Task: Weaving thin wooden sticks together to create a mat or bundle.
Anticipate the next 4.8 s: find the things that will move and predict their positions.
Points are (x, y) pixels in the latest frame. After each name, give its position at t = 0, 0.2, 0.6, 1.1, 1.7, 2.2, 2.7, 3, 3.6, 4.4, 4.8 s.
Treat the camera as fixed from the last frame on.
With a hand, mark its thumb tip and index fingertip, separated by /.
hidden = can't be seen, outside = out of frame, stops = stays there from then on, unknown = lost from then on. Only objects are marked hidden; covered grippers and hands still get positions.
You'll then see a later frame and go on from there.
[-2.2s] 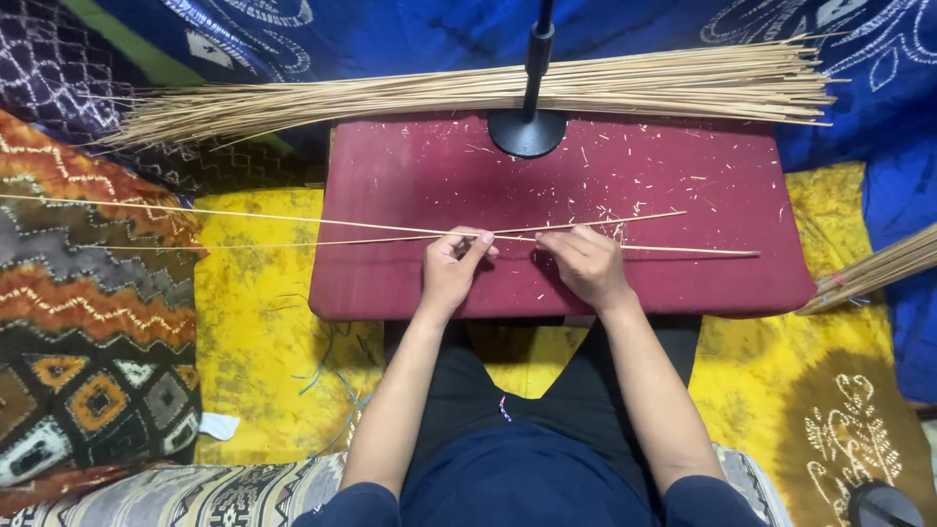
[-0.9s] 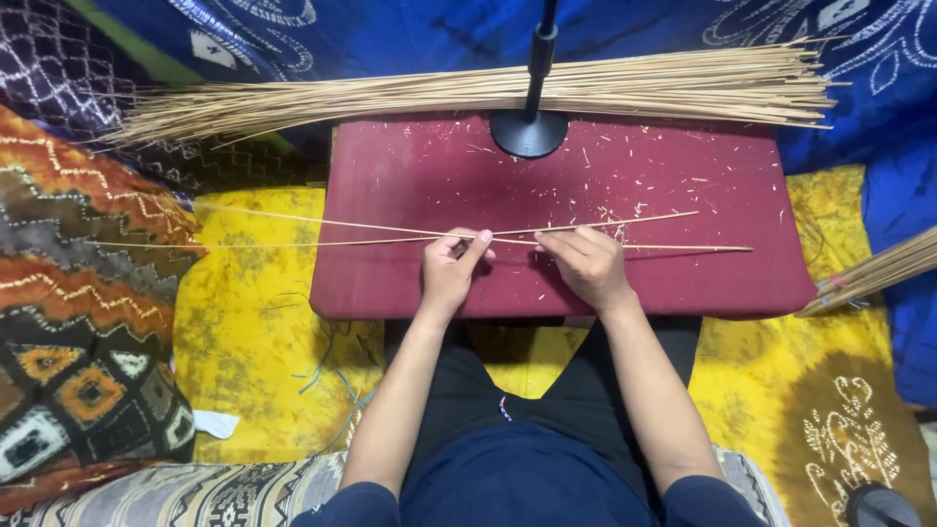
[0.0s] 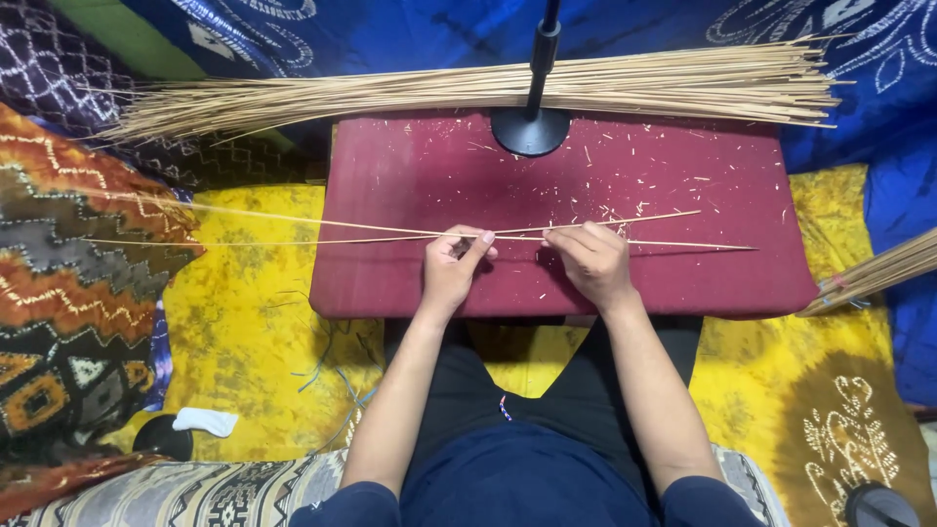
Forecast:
thin wooden stick: (388, 228) (388, 228) (403, 247) (410, 240) (419, 243) (419, 246) (432, 243) (428, 235) (407, 238) (398, 240) (391, 237)
left hand: (492, 237)/(491, 236) (491, 237)/(489, 237) (504, 246)/(502, 246) (499, 241)/(496, 242) (500, 243)/(496, 245) (500, 244)/(499, 248) (497, 242)/(497, 243) (483, 232)/(486, 240) (470, 227)/(474, 252) (495, 239)/(495, 241) (492, 234)/(488, 249)

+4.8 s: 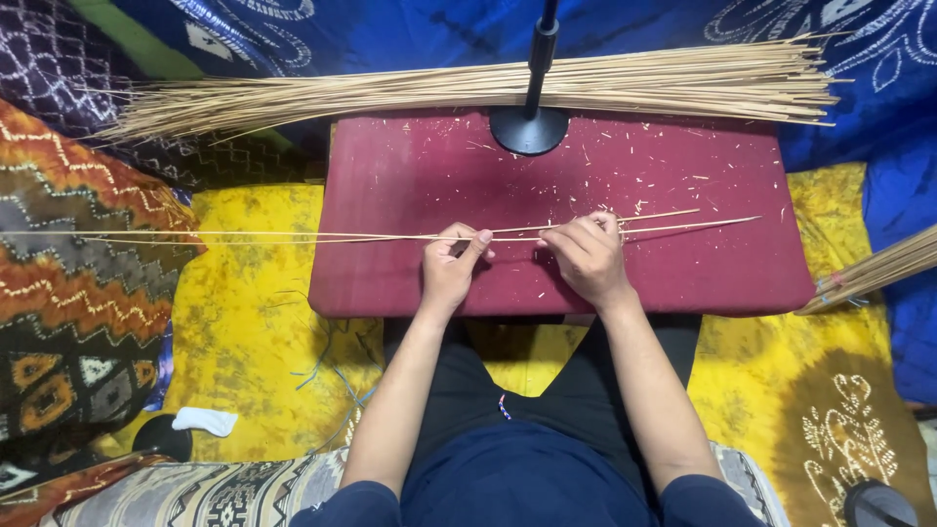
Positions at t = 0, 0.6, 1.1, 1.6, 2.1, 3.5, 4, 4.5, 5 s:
thin wooden stick: (391, 236) (383, 246) (387, 253) (375, 247) (372, 248) (363, 249) (355, 239) (352, 249) (356, 254)
left hand: (492, 233)/(488, 248) (471, 224)/(471, 265) (503, 244)/(503, 241) (499, 239)/(493, 257) (490, 234)/(487, 265) (484, 230)/(482, 258) (502, 243)/(504, 239) (487, 236)/(489, 248) (473, 228)/(478, 266)

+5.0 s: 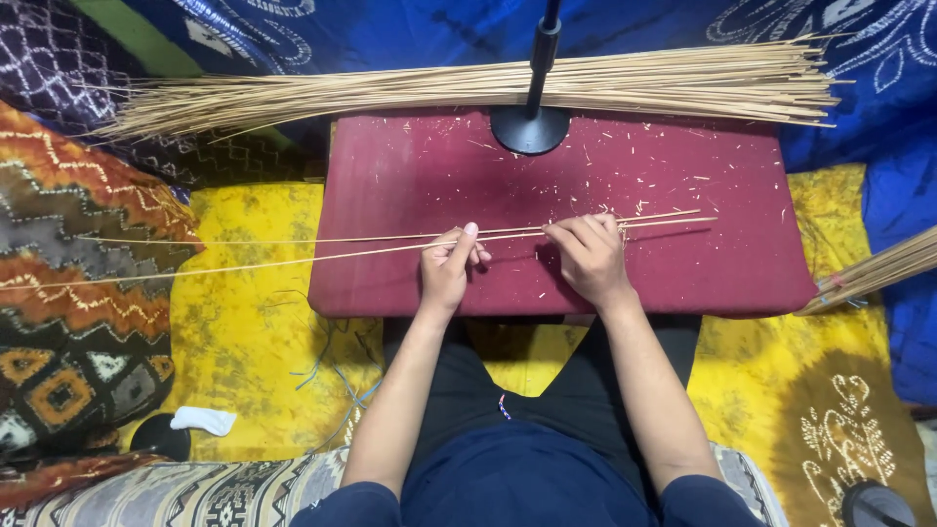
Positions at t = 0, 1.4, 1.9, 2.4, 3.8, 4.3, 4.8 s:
thin wooden stick: (356, 253) (390, 254) (405, 243) (419, 246) (457, 230) (481, 233) (487, 239)
left hand: (473, 228)/(478, 265) (503, 244)/(503, 244) (493, 237)/(495, 244) (503, 242)/(505, 248) (475, 231)/(476, 236) (481, 233)/(482, 237) (495, 242)/(495, 244)

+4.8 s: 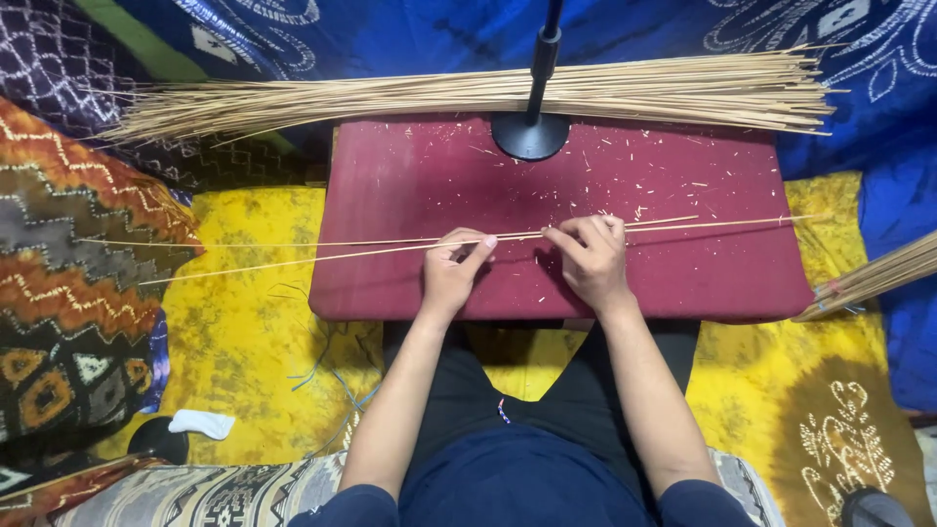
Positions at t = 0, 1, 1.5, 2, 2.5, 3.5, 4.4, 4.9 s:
thin wooden stick: (486, 240) (489, 233) (501, 233) (519, 242) (531, 237) (554, 241) (578, 216) (588, 214)
left hand: (495, 242)/(495, 245) (479, 235)/(481, 239) (478, 234)/(480, 237) (498, 246)/(495, 247) (489, 242)/(488, 244) (503, 249)/(501, 248) (450, 228)/(453, 229) (419, 221)/(425, 223)
right hand: (565, 230)/(547, 233) (578, 227)/(558, 224) (575, 228)/(553, 228) (558, 235)/(541, 239) (559, 233)/(548, 235) (559, 231)/(543, 237) (590, 211)/(579, 212) (606, 211)/(598, 211)

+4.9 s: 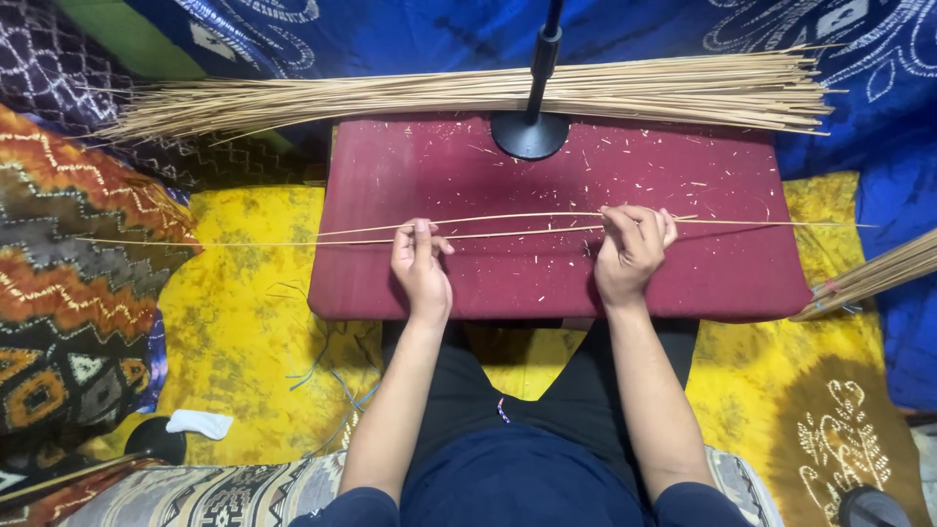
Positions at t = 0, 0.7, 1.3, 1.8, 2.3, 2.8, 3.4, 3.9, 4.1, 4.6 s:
thin wooden stick: (589, 214) (597, 213) (624, 224) (646, 210) (644, 218) (639, 230) stops
left hand: (420, 221)/(425, 222) (395, 222)/(408, 224) (466, 226)/(467, 233) (506, 253)/(506, 251) (508, 257)/(509, 253) (459, 225)/(462, 227) (451, 222)/(449, 223) (409, 221)/(419, 223) (390, 229)/(404, 225) (386, 229)/(395, 225)
right hand: (606, 211)/(598, 211) (603, 208)/(598, 208) (567, 219)/(562, 224) (545, 237)/(535, 241) (543, 241)/(533, 245) (570, 227)/(553, 234) stops

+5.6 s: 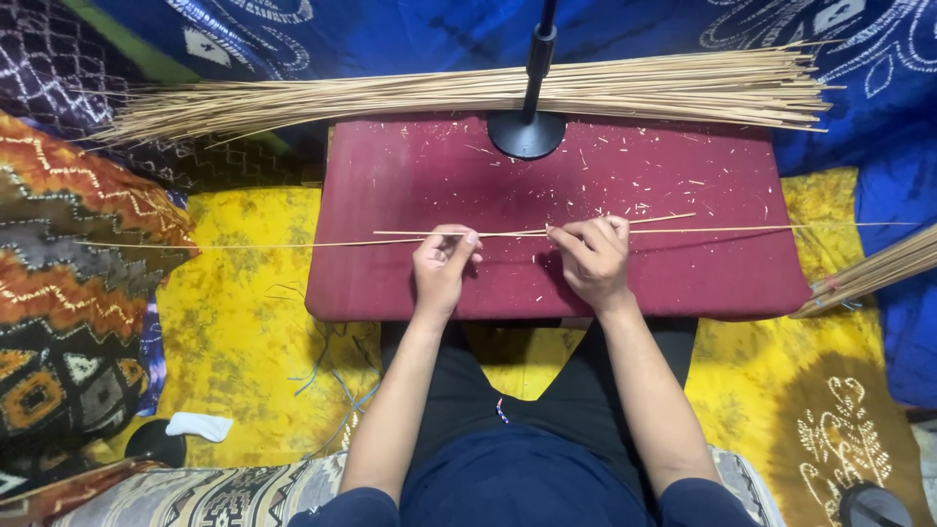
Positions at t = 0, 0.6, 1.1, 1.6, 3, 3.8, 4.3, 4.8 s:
thin wooden stick: (635, 231) (638, 231) (634, 234) (633, 234) (594, 229) (546, 251) stops
left hand: (474, 234)/(472, 231) (448, 225)/(445, 225) (470, 230)/(470, 231) (480, 236)/(477, 236) (433, 224)/(432, 226) (517, 264)/(520, 257) (506, 260)/(508, 254) (507, 266)/(506, 262)
right hand: (560, 229)/(550, 235) (561, 228)/(551, 234) (559, 231)/(548, 235) (558, 231)/(545, 236) (561, 227)/(549, 231) (536, 246)/(528, 252) stops

